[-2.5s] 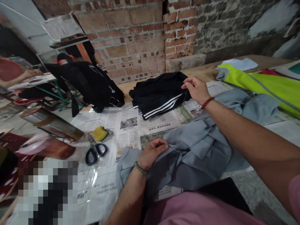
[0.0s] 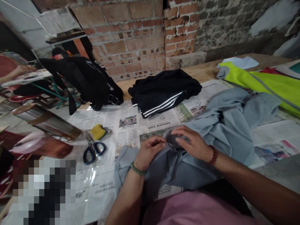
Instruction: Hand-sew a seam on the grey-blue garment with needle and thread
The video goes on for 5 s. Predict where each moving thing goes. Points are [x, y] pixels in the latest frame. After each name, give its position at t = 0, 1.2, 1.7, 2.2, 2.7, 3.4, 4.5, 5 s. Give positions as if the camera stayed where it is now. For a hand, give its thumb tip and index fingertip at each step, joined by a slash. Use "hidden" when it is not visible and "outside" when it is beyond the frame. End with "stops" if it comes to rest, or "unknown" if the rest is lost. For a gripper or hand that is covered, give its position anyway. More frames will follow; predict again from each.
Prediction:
grey-blue garment: [203, 139] [200, 143] [203, 139] [200, 148] [199, 146] [197, 145] [204, 142] [208, 137]
sewing needle with thread: [169, 145] [167, 146] [174, 130] [163, 118] [170, 95] [174, 84] [178, 127] hidden
left hand: [167, 145]/[166, 143] [169, 144]/[167, 139] [167, 144]/[166, 139] [166, 143]/[165, 138] [166, 144]/[165, 139] [167, 146]/[166, 141] [168, 146]/[170, 141] [155, 150]/[157, 151]
right hand: [177, 140]/[170, 135] [173, 152]/[168, 154] [173, 134]/[171, 131] [169, 120]/[163, 120] [175, 97]/[169, 97] [177, 85]/[172, 86] [179, 129]/[174, 127] [185, 122]/[181, 121]

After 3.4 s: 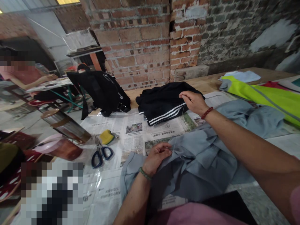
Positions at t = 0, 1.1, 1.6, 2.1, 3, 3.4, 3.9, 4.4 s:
grey-blue garment: [202, 154] [210, 151] [214, 147] [215, 144] [203, 158] [199, 157] [203, 152] [203, 150]
sewing needle with thread: [180, 96] [183, 135] hidden hidden hidden [196, 139] [186, 148] [179, 154]
left hand: [174, 152]/[172, 148] [174, 153]/[176, 148] [162, 157]/[163, 157] [127, 154]/[129, 157] [170, 150]/[172, 149] [170, 151]/[173, 152] [173, 153]/[176, 153] [176, 154]/[179, 152]
right hand: [183, 96]/[178, 97] [185, 137]/[180, 135] [191, 131]/[187, 130] [189, 130]/[185, 131] [194, 128]/[191, 128] [202, 143]/[194, 139] [192, 203]/[187, 213] [180, 158]/[178, 163]

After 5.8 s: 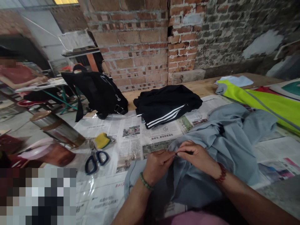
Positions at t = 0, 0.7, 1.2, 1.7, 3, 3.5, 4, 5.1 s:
grey-blue garment: [201, 167] [199, 170] [202, 162] [202, 161] [199, 160] [199, 159] [200, 167] [200, 170]
sewing needle with thread: [176, 154] [176, 144] [177, 126] [178, 98] [186, 95] [171, 119] [178, 156] [174, 156]
left hand: [173, 157]/[177, 157] [172, 158]/[176, 158] [170, 155]/[172, 156] [170, 155]/[171, 156] [172, 159]/[175, 160] [169, 157]/[174, 157] [174, 161]/[174, 162] [173, 162]/[174, 164]
right hand: [178, 153]/[175, 155] [177, 139]/[179, 143] [177, 125]/[179, 123] [176, 102]/[178, 102] [190, 91]/[189, 90] [173, 121]/[169, 121] [184, 155]/[178, 155] [177, 154]/[169, 150]

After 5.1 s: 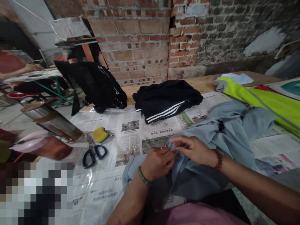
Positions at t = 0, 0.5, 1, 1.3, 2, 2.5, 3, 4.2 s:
grey-blue garment: [201, 164] [200, 163] [200, 164] [200, 164] [207, 149] [205, 150] [210, 147] [202, 155]
sewing needle with thread: [175, 150] [176, 148] [174, 148] [176, 145] [174, 155] [172, 147] [177, 133] [178, 95]
left hand: [173, 156]/[175, 158] [173, 155]/[175, 156] [174, 157]/[175, 158] [173, 156]/[176, 156] [170, 149]/[171, 152] [171, 150]/[169, 150] [171, 151]/[171, 149] [169, 151]/[168, 148]
right hand: [177, 148]/[170, 144] [175, 145]/[177, 146] [175, 147]/[172, 145] [176, 143]/[176, 145] [183, 147]/[177, 142] [176, 149]/[173, 149] [180, 131]/[178, 133] [179, 95]/[178, 95]

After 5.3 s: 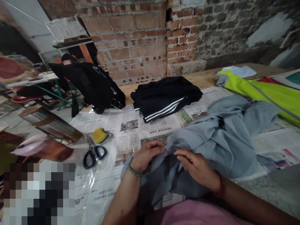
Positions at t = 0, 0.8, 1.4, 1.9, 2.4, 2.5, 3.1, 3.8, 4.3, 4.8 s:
grey-blue garment: [202, 149] [199, 150] [199, 150] [198, 158] [198, 158] [199, 158] [200, 162] [203, 144] [201, 145] [204, 144]
sewing needle with thread: [174, 154] [169, 154] [171, 152] [174, 149] [171, 148] [171, 148] [177, 148] [188, 158] [167, 144] [166, 141]
left hand: [166, 150]/[166, 149] [166, 151]/[165, 150] [170, 153]/[172, 155] [168, 151]/[173, 153] [166, 149]/[169, 150] [165, 148]/[169, 149] [169, 151]/[172, 152] [165, 147]/[168, 147] [167, 148]/[169, 149] [165, 149]/[166, 149]
right hand: [179, 158]/[174, 156] [172, 158]/[171, 162] [172, 154]/[172, 160] [186, 137]/[182, 128] [184, 144]/[181, 135] [190, 146]/[187, 138] [176, 148]/[180, 152] [190, 158]/[196, 167] [167, 143]/[166, 146] [165, 133]/[168, 139]

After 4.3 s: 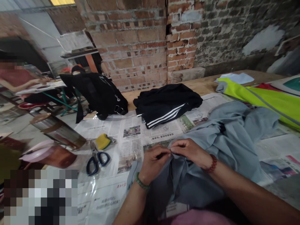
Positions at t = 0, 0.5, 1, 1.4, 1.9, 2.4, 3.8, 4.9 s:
grey-blue garment: [204, 151] [207, 150] [206, 152] [202, 161] [203, 160] [202, 159] [217, 153] [215, 156]
sewing needle with thread: [170, 150] [169, 147] [167, 144] [169, 128] [176, 97] [180, 85] hidden hidden
left hand: [170, 154]/[173, 155] [169, 155]/[170, 155] [168, 153]/[169, 154] [167, 154]/[168, 155] [166, 154]/[168, 155] [167, 155]/[169, 156] [144, 176]/[141, 181] [177, 174]/[175, 160]
right hand: [171, 149]/[170, 152] [168, 139]/[172, 144] [167, 140]/[170, 142] [168, 124]/[169, 126] [175, 100]/[175, 99] [181, 85]/[181, 84] [187, 139]/[184, 140] [189, 140]/[185, 139]

